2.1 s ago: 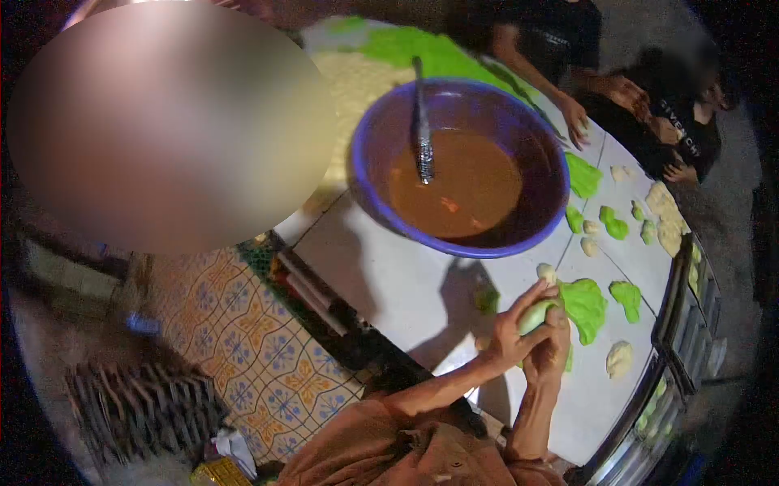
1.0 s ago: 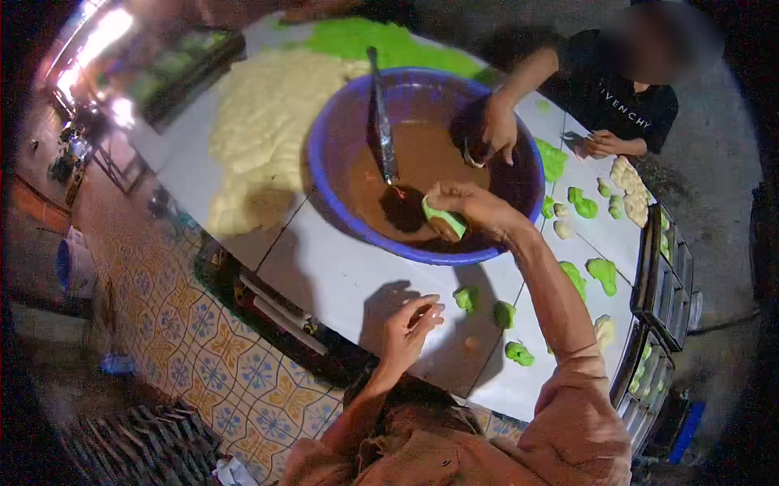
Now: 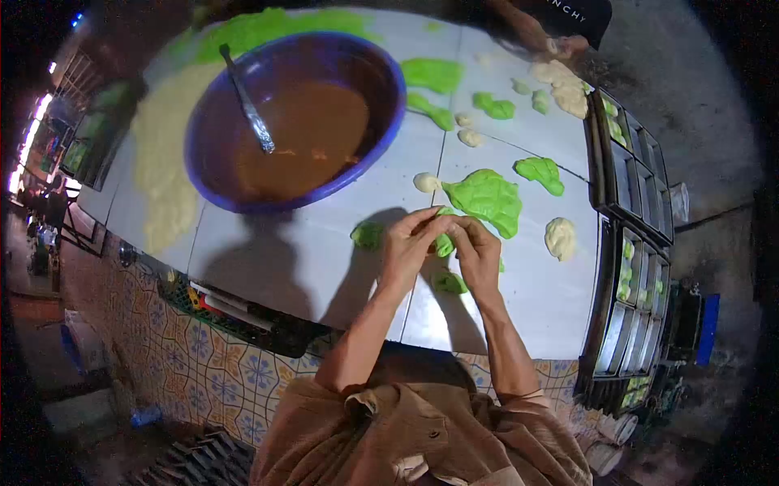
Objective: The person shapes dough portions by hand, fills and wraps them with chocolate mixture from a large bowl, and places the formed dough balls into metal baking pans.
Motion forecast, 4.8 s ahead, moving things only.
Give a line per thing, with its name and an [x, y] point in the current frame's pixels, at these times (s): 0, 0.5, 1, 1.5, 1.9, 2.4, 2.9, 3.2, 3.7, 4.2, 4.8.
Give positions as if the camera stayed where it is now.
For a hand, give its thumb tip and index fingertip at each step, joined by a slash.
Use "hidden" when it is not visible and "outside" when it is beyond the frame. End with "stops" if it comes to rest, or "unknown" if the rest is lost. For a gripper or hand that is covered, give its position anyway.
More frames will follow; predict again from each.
green dough ball: [443, 231] [461, 253] [497, 293] [523, 299] stops
cream dough ball: [470, 137] [470, 137] [470, 137] [470, 137] [464, 132] [461, 195] [410, 217] [402, 229] [419, 221] [416, 221] [410, 220]
left hand: [444, 221]/[441, 212] [462, 245]/[470, 238] [505, 272]/[503, 266] [457, 200]/[451, 187] [439, 190]/[430, 179] [456, 195]/[456, 189] [400, 212]/[401, 207] [391, 223]/[392, 213] [405, 203]/[395, 177] [407, 219]/[407, 212] [389, 217]/[383, 198]
right hand: [447, 233]/[445, 218] [468, 253]/[482, 236] [513, 297]/[519, 287] [530, 220]/[531, 211] [472, 134]/[472, 133] [462, 192]/[455, 188] [415, 210]/[403, 208] [394, 222]/[392, 218] [422, 217]/[424, 204] [425, 212]/[424, 211] [414, 215]/[416, 197]

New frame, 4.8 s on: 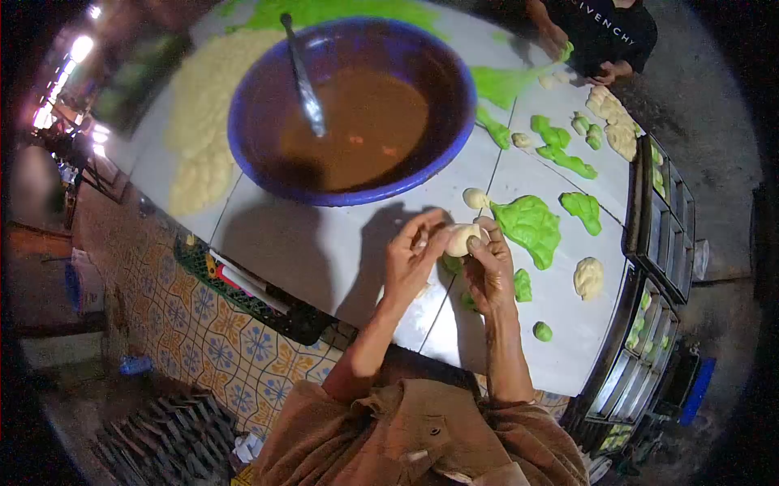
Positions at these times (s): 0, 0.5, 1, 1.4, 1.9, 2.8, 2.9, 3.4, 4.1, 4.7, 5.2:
cream dough ball: [461, 239] [463, 251] [451, 264] [455, 271] [455, 276] [492, 301] [506, 312] [571, 315] [552, 319] stops
left hand: [443, 233]/[439, 212] [444, 273]/[447, 249] [451, 280]/[442, 254] [449, 278]/[447, 258] [446, 270]/[447, 260] [498, 294]/[497, 292] [511, 298]/[510, 299] [550, 339]/[559, 301] [560, 330]/[563, 313] [548, 312]/[545, 291] [367, 241]/[366, 240]
right hand: [473, 240]/[476, 221] [467, 258]/[474, 231] [459, 269]/[461, 249] [462, 276]/[460, 260] [461, 277]/[458, 269] [507, 306]/[512, 289] [522, 323]/[530, 301] [581, 318]/[576, 311] [566, 324]/[564, 317] [566, 234]/[561, 230] [416, 253]/[410, 248]

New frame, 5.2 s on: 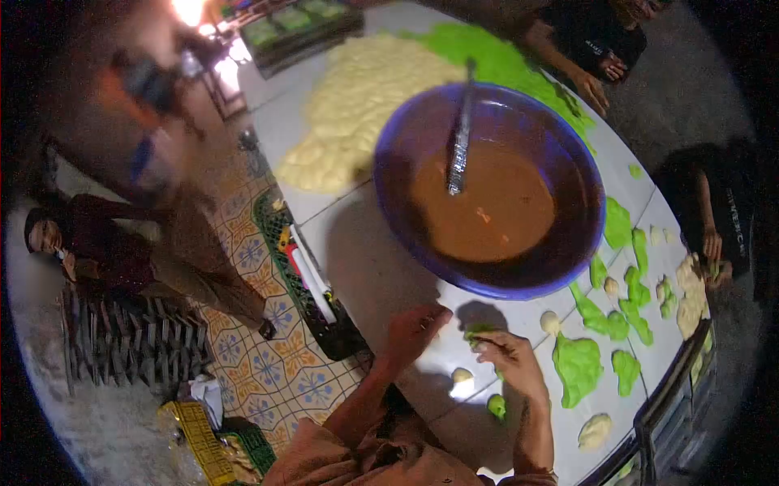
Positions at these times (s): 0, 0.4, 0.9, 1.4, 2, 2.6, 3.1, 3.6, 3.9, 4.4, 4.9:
cream dough ball: hidden hidden [331, 176] [352, 224] [381, 267] [418, 315] [440, 350] [463, 362] [457, 352] [477, 377] [484, 365]
left hand: [445, 315]/[444, 311] [336, 209]/[325, 196] [333, 185]/[326, 170] [350, 255]/[344, 233] [373, 275]/[370, 241] [405, 299]/[414, 292] [445, 333]/[443, 340] [453, 347]/[455, 344] [453, 342]/[452, 345] [433, 315]/[437, 301] [448, 354]/[446, 322]
right hand: [480, 347]/[476, 339] [346, 208]/[348, 210] [338, 165]/[351, 173] [361, 223]/[383, 215] [386, 250]/[395, 239] [416, 318]/[433, 308] [448, 350]/[454, 337] [463, 355]/[476, 336] [457, 352]/[467, 339] [472, 374]/[472, 362] [479, 362]/[491, 350]

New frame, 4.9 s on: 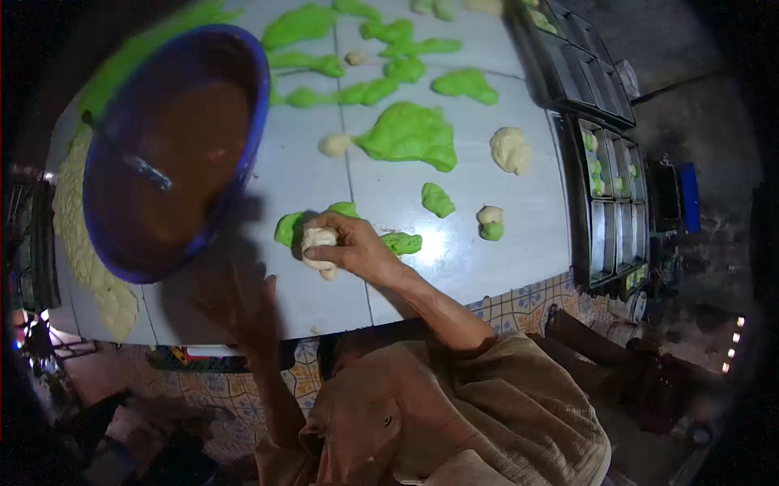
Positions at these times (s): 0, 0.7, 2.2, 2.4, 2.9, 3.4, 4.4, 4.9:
cream dough ball: [320, 248] [297, 251] [183, 222] [276, 215] [359, 200] [412, 216] [497, 249] [503, 245]
small cream dough scrap: [236, 289] [228, 307] stops
left hand: [288, 280]/[260, 264] [275, 264]/[253, 244] [210, 259]/[227, 229] [250, 232]/[273, 213] [357, 206]/[351, 190] [403, 213]/[405, 196] [482, 230]/[514, 207] [507, 235]/[511, 220]
right hand: [310, 252]/[309, 232] [284, 264]/[289, 245] [159, 203]/[172, 205] [265, 203]/[267, 189] [362, 219]/[357, 202] [417, 226]/[416, 209] [503, 252]/[513, 237] [501, 244]/[511, 236]

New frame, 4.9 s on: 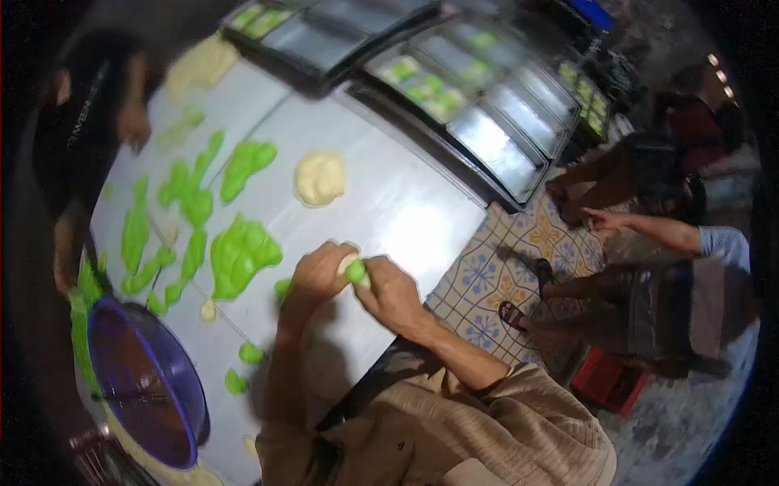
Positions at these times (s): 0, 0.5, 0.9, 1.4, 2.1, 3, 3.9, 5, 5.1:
green dough ball: [357, 271] [425, 208] [469, 70] [451, 59] [451, 46] [438, 48] stops
cream dough ball: [347, 264] [410, 204] [457, 68] [448, 66] [448, 53] [429, 52] stops
cream dough ball: [364, 282] [444, 213] [481, 72] [469, 56] [456, 40] [444, 44] stops
left hand: [358, 271]/[354, 253] [419, 217]/[422, 190] [468, 79]/[457, 57] [453, 65]/[445, 59] [446, 49]/[439, 46] [469, 76]/[461, 64] [455, 78]/[446, 56] [436, 315]/[436, 288] [438, 304]/[438, 276]
right hand: [361, 284]/[367, 265] [429, 225]/[437, 197] [478, 79]/[475, 62] [461, 62]/[451, 55] [463, 45]/[452, 32] [473, 73]/[469, 69] [579, 141]/[576, 133] [475, 264]/[485, 249] [474, 260]/[484, 248]

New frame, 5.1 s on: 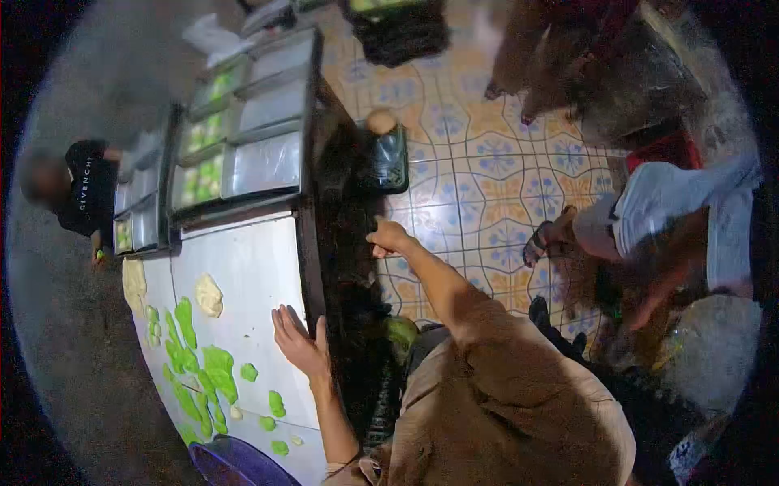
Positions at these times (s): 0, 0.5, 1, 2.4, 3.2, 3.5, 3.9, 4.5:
left hand: [319, 320]/[284, 309] [309, 316]/[276, 306] [309, 318]/[275, 312] [310, 318]/[279, 311] [310, 316]/[278, 310] [310, 322]/[276, 318] [296, 347]/[272, 338] [278, 436]/[289, 438]
right hand: [366, 236]/[374, 214] [354, 232]/[359, 209] [359, 229]/[363, 210] [370, 240]/[370, 217] [400, 271]/[401, 261] [417, 282]/[415, 280] [304, 366]/[315, 356] [267, 428]/[260, 430]

